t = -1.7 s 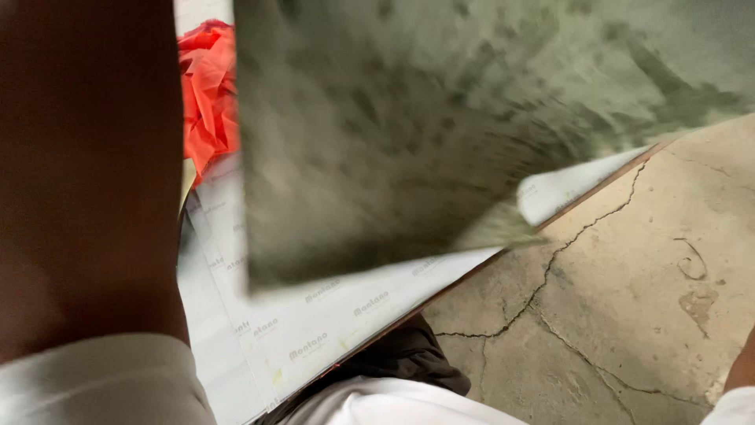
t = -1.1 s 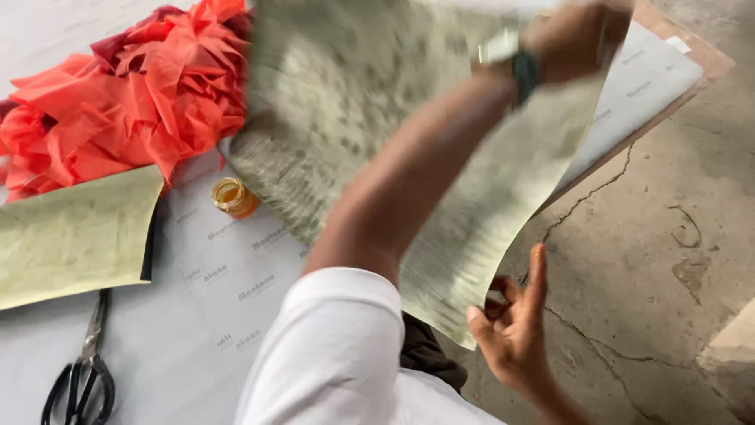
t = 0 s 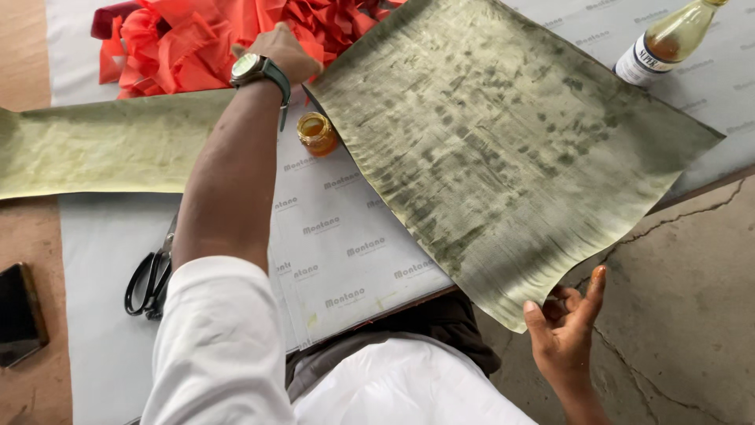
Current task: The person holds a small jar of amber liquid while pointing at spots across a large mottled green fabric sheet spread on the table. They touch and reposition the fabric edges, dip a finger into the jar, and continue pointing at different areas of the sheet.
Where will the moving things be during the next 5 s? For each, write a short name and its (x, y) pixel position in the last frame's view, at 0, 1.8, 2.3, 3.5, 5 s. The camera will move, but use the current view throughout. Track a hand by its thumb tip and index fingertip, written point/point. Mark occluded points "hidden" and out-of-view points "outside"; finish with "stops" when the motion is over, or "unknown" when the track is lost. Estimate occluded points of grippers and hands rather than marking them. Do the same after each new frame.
large mottled green fabric sheet: (501, 148) (460, 133) (452, 129) (455, 177) (427, 152)
small glass jar of amber liquid: (316, 133) (316, 133) (316, 129) (461, 124) (458, 139)
left hand: (320, 67)/(290, 47) (276, 40)/outside (332, 148)/(310, 112) (471, 148)/(459, 107) (392, 303)/(375, 265)
right hand: (532, 305)/(604, 270) (558, 255)/(650, 223) (488, 248)/(487, 220) (464, 311)/(462, 284) (523, 138)/(477, 115)

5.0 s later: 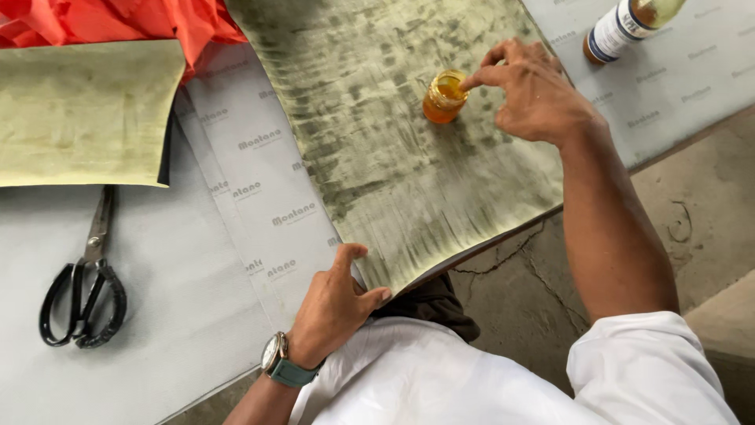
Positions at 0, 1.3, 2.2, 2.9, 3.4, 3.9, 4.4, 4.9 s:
large mottled green fabric sheet: (407, 124) (409, 154) (446, 179) (448, 177) (445, 170) (447, 167) (425, 158) (439, 147)
left hand: (385, 292)/(361, 252) (361, 292)/(334, 265) (354, 288)/(332, 262) (350, 284)/(331, 255) (346, 270)/(324, 239) (345, 276)/(326, 253) (342, 279)/(326, 262) (371, 266)/(357, 250)
right hand: (512, 110)/(464, 83) (557, 268)/(546, 211) (456, 325)/(447, 249) (418, 333)/(384, 277) (402, 320)/(377, 280) (443, 303)/(411, 267) (607, 165)/(655, 120) (635, 94)/(660, 65)

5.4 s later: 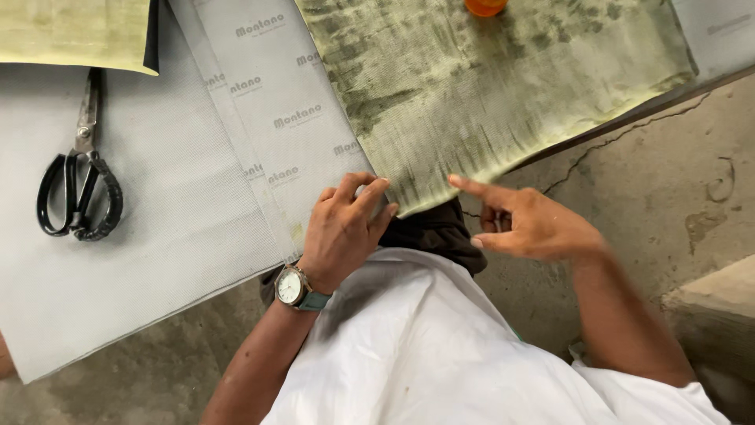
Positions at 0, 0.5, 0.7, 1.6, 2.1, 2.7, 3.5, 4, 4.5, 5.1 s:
large mottled green fabric sheet: (490, 77) (477, 59) (473, 43) (425, 7) (423, 14) outside outside (422, 10) (442, 22) (430, 21)
left hand: (392, 210)/(385, 184) (340, 104)/(295, 56) outside (325, 98)/(277, 30) (365, 195)/(338, 151) (367, 208)/(352, 187) (360, 212)/(357, 204) (341, 221)/(331, 206) (349, 211)/(334, 196) (350, 215)/(336, 201)
right hand: (482, 247)/(458, 181) (498, 247)/(479, 182) (490, 245)/(478, 179) (693, 99)/(704, 54) (674, 114)/(667, 78) (625, 14)/outside outside (618, 180)/(611, 107) (558, 184)/(555, 109) (648, 146)/(651, 88)

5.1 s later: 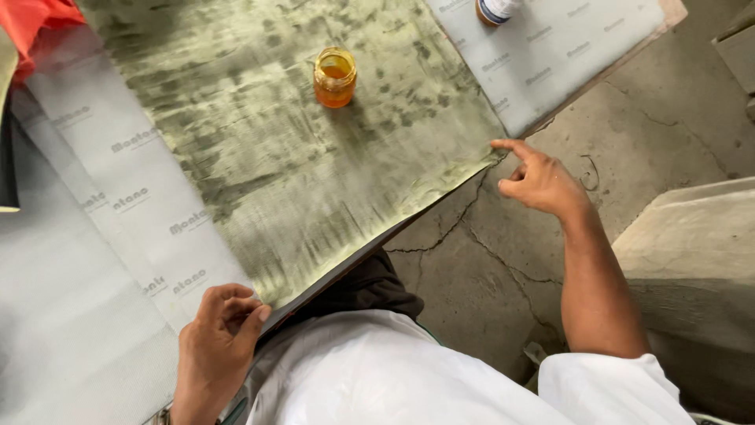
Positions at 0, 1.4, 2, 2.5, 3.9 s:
large mottled green fabric sheet: (301, 124) (308, 86) (325, 111) stops
left hand: (265, 308)/(249, 296) (298, 320)/(299, 300) (310, 311)/(301, 283) (320, 335)/(312, 288) (295, 243)/(293, 223)
right hand: (508, 187)/(497, 141) (564, 103)/(571, 61) (392, 69)/(344, 71) (426, 103)/(390, 68) (375, 322)/(337, 257)

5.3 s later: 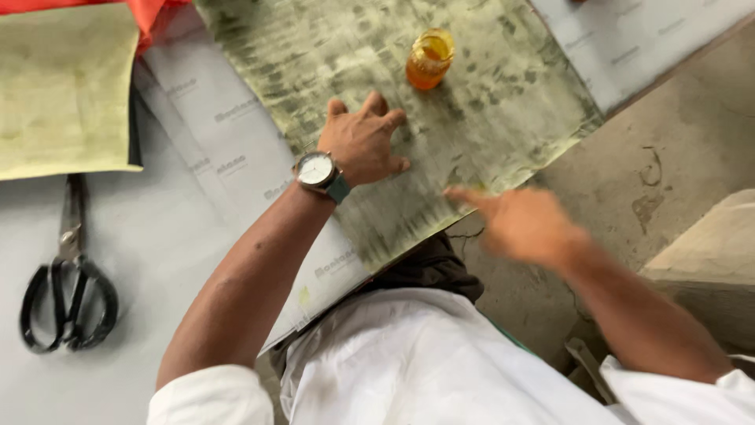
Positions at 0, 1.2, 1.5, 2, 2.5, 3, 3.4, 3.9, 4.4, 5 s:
large mottled green fabric sheet: (401, 100) (401, 100) (401, 100) (401, 100) (401, 100) (400, 87) (399, 81) (423, 59) (434, 113) (434, 113)
left hand: (406, 167)/(402, 116) (405, 169)/(399, 115) (406, 165)/(399, 113) (405, 167)/(401, 114) (406, 169)/(400, 113) (407, 167)/(402, 112) (403, 167)/(397, 115) (429, 148)/(421, 95) (429, 188)/(427, 103) (401, 271)/(403, 259)
right hand: (496, 224)/(450, 170) (493, 152)/(437, 143) (506, 155)/(442, 153) (518, 165)/(446, 153) (533, 198)/(465, 182) (551, 195)/(481, 186) (604, 136)/(636, 106) (652, 84)/(666, 67) (637, 75)/(668, 26) (490, 45)/(438, 35)

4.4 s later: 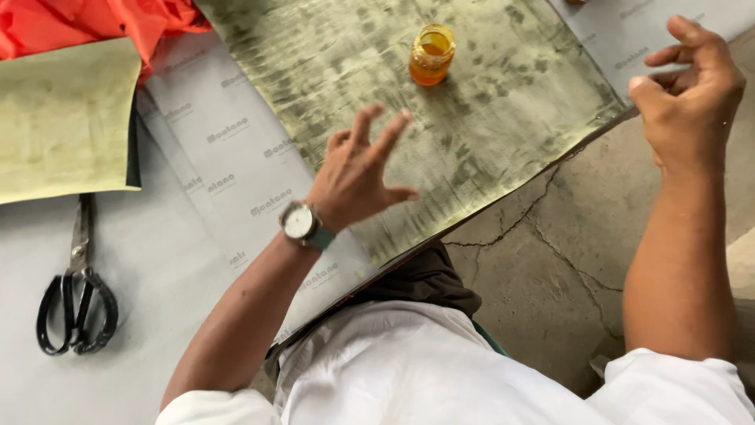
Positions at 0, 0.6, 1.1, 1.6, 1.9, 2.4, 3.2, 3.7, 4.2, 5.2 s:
left hand: (415, 205)/(407, 120) (386, 287)/(388, 276) (377, 312)/(392, 271) (384, 319)/(389, 275) (376, 320)/(388, 272) (381, 315)/(390, 274) (376, 313)/(394, 270) (387, 318)/(384, 282) stops
right hand: (640, 82)/(673, 27) (481, 55)/(429, 47) (500, 91)/(467, 58) (452, 308)/(429, 231) (423, 306)/(397, 226) (412, 257)/(413, 185) (431, 232)/(395, 180) (446, 215)/(403, 205) (469, 186)/(406, 184) (480, 91)/(477, 68)

